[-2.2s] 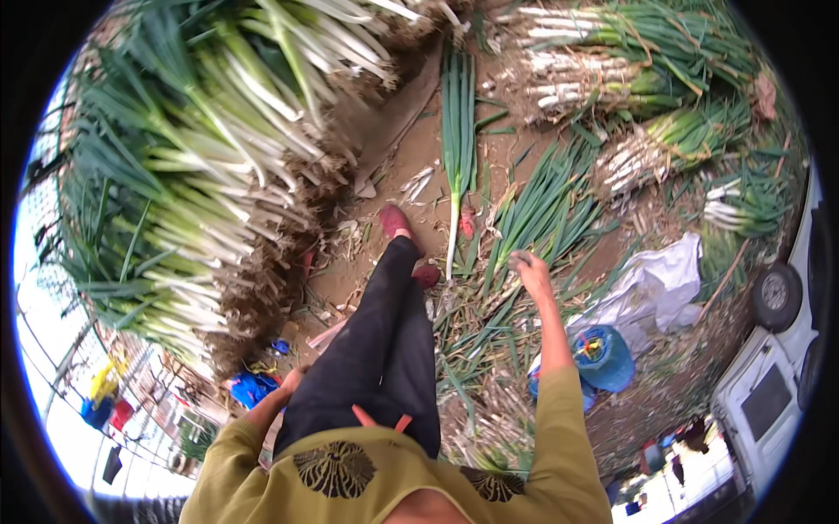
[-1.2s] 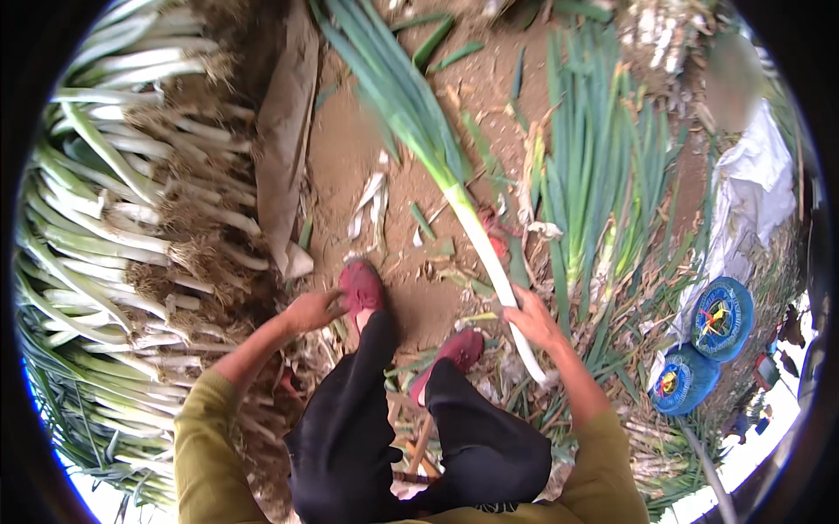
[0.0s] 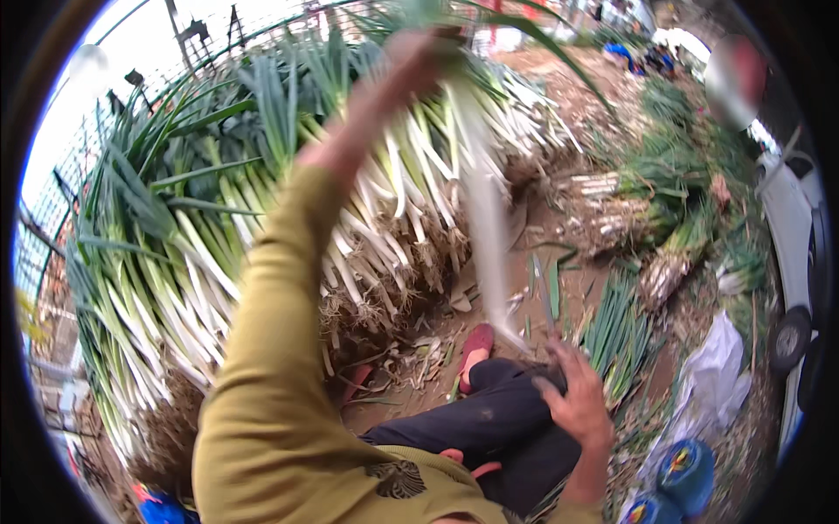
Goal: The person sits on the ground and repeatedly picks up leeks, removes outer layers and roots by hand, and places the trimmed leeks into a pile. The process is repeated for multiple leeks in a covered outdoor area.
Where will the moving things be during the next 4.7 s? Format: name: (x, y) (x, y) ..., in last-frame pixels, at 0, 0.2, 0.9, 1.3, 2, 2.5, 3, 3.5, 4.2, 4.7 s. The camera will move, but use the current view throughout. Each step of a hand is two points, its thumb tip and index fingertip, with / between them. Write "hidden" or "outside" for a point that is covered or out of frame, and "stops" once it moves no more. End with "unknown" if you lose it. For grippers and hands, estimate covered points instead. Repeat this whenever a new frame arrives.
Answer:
leek with curved root end: hidden hidden hidden (656, 426) (654, 429) (704, 406) (713, 375) (673, 399) (665, 419) (631, 405)
left hand: (517, 46)/(529, 52) (264, 157)/(258, 149) (462, 255)/(470, 241) (602, 421)/(616, 415) (595, 383)/(603, 375) (656, 399)/(639, 407) (633, 424)/(611, 423) (658, 384)/(660, 387) (655, 390)/(655, 396) (649, 378)/(645, 376)
right hand: (544, 381)/(554, 348) (587, 385)/(597, 364) (456, 515)/(457, 516) (568, 453)/(582, 450) (555, 472)/(560, 478) (608, 479)/(622, 475) (621, 459)/(639, 453) (639, 422)/(642, 422) (635, 445)/(627, 446) outside

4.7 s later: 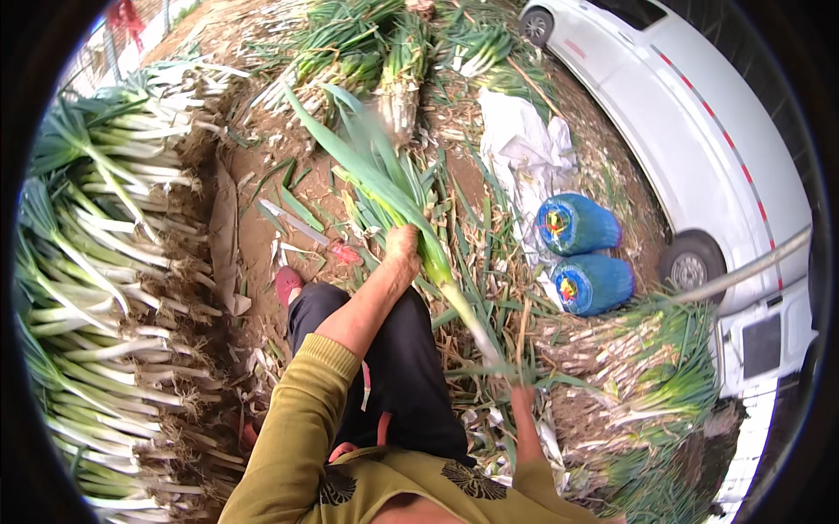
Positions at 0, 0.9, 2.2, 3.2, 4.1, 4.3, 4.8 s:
leek with curved root end: (437, 269) (459, 268) (431, 223) (391, 207) (416, 213) (415, 216) (434, 232)
left hand: (451, 211)/(447, 212) (436, 212)/(443, 218) (413, 180)/(407, 187) (372, 159)/(371, 166) (371, 163)/(372, 171) (371, 166)/(372, 176) (394, 190)/(392, 204)
right hand: (530, 391)/(531, 394) (448, 283)/(455, 273) (448, 262)/(454, 256) (488, 379)/(488, 373) (475, 283)/(481, 262) (462, 273)/(465, 265) (483, 296)/(476, 290)

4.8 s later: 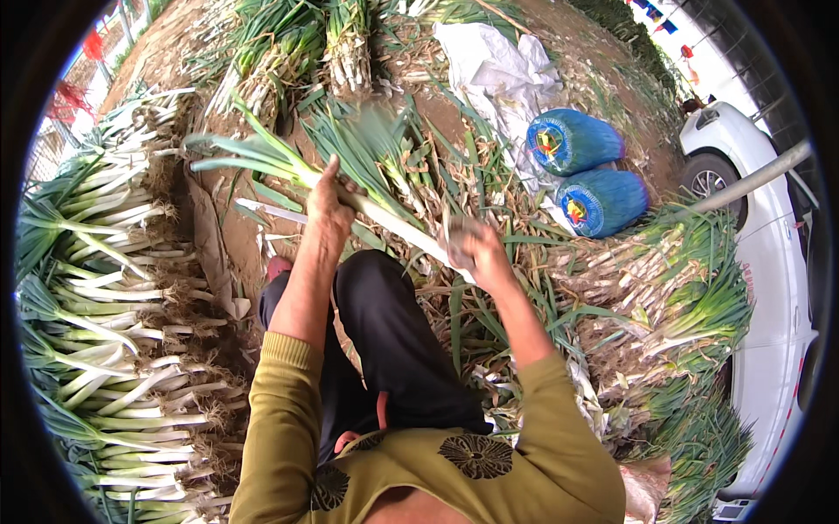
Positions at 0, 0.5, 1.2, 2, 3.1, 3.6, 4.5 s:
leek with curved root end: (341, 194) (332, 175) (348, 167) (322, 174) (382, 159) (356, 147) (360, 139)
left hand: (333, 154)/(337, 169) (327, 139)/(327, 152) (357, 141)/(357, 153) (308, 133)/(313, 144) (410, 159)/(409, 161) (384, 140)/(385, 151) (411, 152)/(403, 150)
right hand: (457, 243)/(448, 237) (467, 274)/(465, 260) (449, 272)/(446, 260) (459, 291)/(461, 256) (471, 302)/(462, 296) (559, 353)/(561, 344) (446, 217)/(446, 199)

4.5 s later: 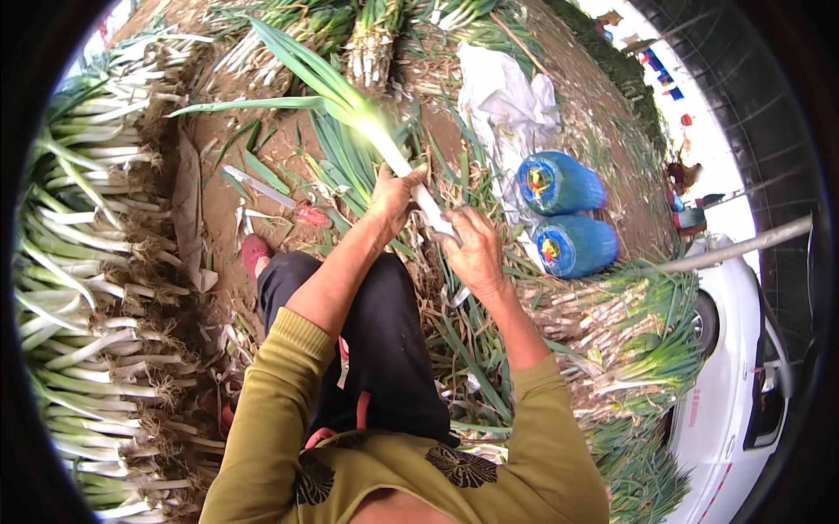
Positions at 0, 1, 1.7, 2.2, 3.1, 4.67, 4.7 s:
leek with curved root end: (380, 139) (370, 145) (379, 118) (201, 97) hidden hidden hidden
left hand: (426, 164)/(415, 160) (398, 154)/(397, 154) (415, 145)/(418, 153) (204, 130)/(200, 131) (144, 271)/(144, 259) (333, 245)/(334, 227) (334, 246)/(334, 227)
right hand: (447, 235)/(451, 217) (456, 291)/(457, 286) (457, 298)/(455, 290) (462, 334)/(461, 327) (384, 285)/(395, 271) (421, 280)/(437, 264) (419, 280)/(435, 265)

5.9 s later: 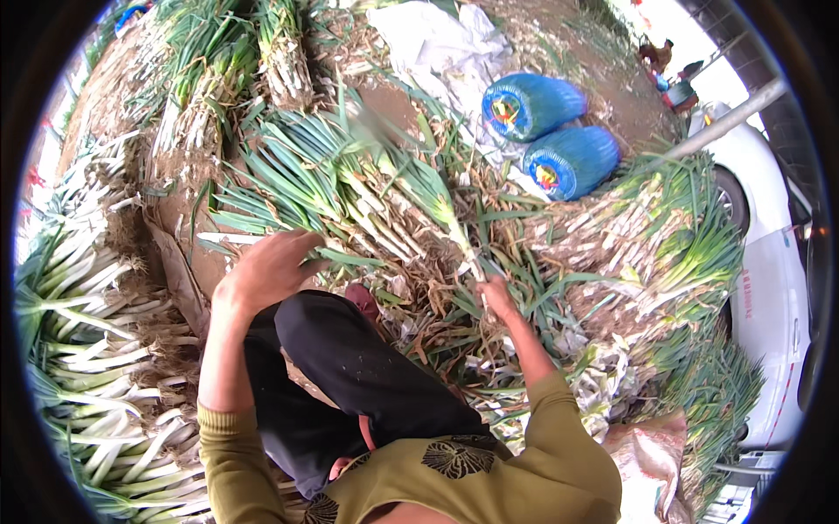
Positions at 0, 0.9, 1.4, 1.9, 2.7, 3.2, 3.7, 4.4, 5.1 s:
leek with broad fanned leaves: (448, 220) (440, 171) (432, 134) (430, 210) (403, 210) (407, 208) (427, 225) (408, 208) (406, 190)
left hand: (320, 264)/(318, 246) (410, 159)/(423, 164) (467, 312)/(465, 313) (411, 174)/(409, 173) (358, 171)/(357, 167) (376, 174)/(373, 177) (400, 187)/(391, 180) (400, 169)/(408, 172) (376, 142)/(385, 148)
right hand: (476, 289)/(474, 290) (535, 331)/(529, 310) (478, 243)/(467, 231) (452, 244)/(456, 216) (423, 206)/(415, 204) (414, 221)/(418, 209) (472, 243)/(470, 241) (418, 222)/(418, 211) (487, 237)/(490, 224)

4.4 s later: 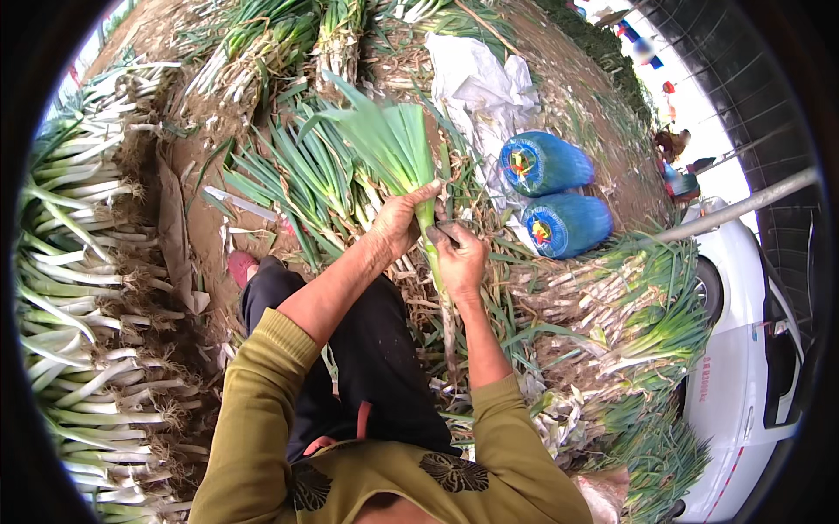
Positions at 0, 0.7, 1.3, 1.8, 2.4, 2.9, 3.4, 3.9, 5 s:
leek with broad fanned leaves: (426, 220) (426, 203) (422, 192) (439, 200) (468, 188) (500, 184) (455, 206) (461, 206) (428, 208)
left hand: (438, 182)/(441, 187) (432, 151)/(436, 158) (427, 161)/(437, 161) (445, 165)/(450, 168) (464, 196)/(468, 209) (466, 316)/(467, 307) (465, 199)/(471, 201) (469, 191)/(474, 192) (432, 176)/(430, 190)
right hand: (435, 234)/(438, 224) (485, 266)/(490, 256) (476, 276)/(482, 278) (466, 300)/(482, 283) (485, 324)/(476, 322) (505, 324)/(496, 325) (472, 285)/(487, 268) (498, 253)/(500, 245) (445, 250)/(456, 237)

